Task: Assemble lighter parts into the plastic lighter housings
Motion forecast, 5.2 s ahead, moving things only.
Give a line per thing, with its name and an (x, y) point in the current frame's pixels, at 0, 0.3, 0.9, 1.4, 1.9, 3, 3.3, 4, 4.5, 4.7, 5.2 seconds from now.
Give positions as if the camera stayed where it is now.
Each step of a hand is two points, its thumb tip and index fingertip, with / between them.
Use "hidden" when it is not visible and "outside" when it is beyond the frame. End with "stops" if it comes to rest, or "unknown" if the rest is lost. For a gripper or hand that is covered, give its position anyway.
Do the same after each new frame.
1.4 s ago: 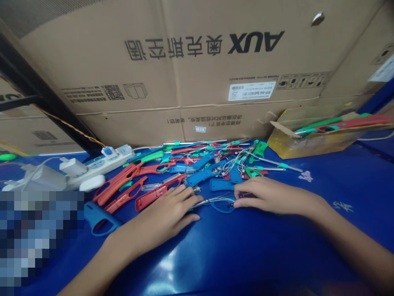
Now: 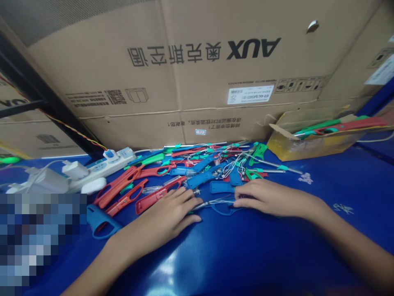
left hand: (201, 219)/(206, 205) (201, 218)/(206, 205) (201, 217)/(206, 205) (201, 217)/(205, 205) (201, 217)/(205, 205) (201, 217)/(206, 205) (201, 218)/(206, 206) (197, 222)/(202, 204) (202, 217)/(201, 208) (201, 214)/(200, 210) (201, 215)/(210, 205)

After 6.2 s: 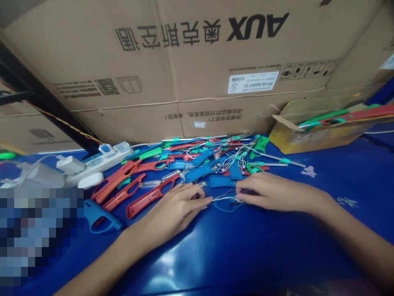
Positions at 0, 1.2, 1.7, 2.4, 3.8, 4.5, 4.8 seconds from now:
blue lighter housing with wires: (236, 171) (236, 171) (236, 171) (236, 171) (236, 171) (237, 164) (249, 162)
left hand: (207, 206)/(217, 205) (209, 207)/(209, 206) (207, 207)/(217, 200) (208, 206)/(219, 203) (211, 210)/(219, 213) (207, 207)/(217, 198) (207, 206)/(214, 197)
right hand: (239, 197)/(247, 204) (238, 197)/(245, 203) (238, 197)/(245, 203) (238, 197)/(246, 203) (237, 200)/(244, 206) (237, 173)/(241, 174) (256, 154)/(265, 162)

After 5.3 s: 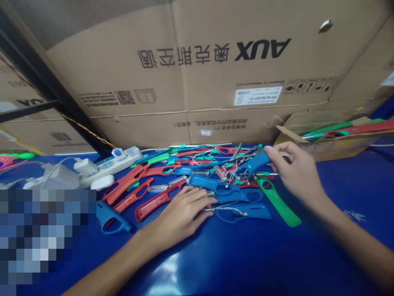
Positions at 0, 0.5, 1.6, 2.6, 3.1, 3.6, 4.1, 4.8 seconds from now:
blue lighter housing with wires: (254, 164) (251, 160) (240, 188) (248, 170) stops
small green plastic part: hidden hidden hidden (239, 181) (239, 181) (235, 183) (218, 204) (221, 215)
left hand: (213, 212)/(220, 205) (212, 213)/(220, 205) (211, 211)/(214, 205) (209, 216)/(213, 210) (214, 213)/(215, 208) (214, 213)/(218, 206) (219, 213)/(217, 216) (215, 214)/(224, 210)
right hand: (265, 148)/(273, 158) (263, 149)/(267, 157) (249, 195)/(240, 186) (254, 173)/(248, 163) (252, 177)/(251, 179) (241, 188)/(246, 193) (221, 222)/(227, 219) (240, 223)/(251, 219)

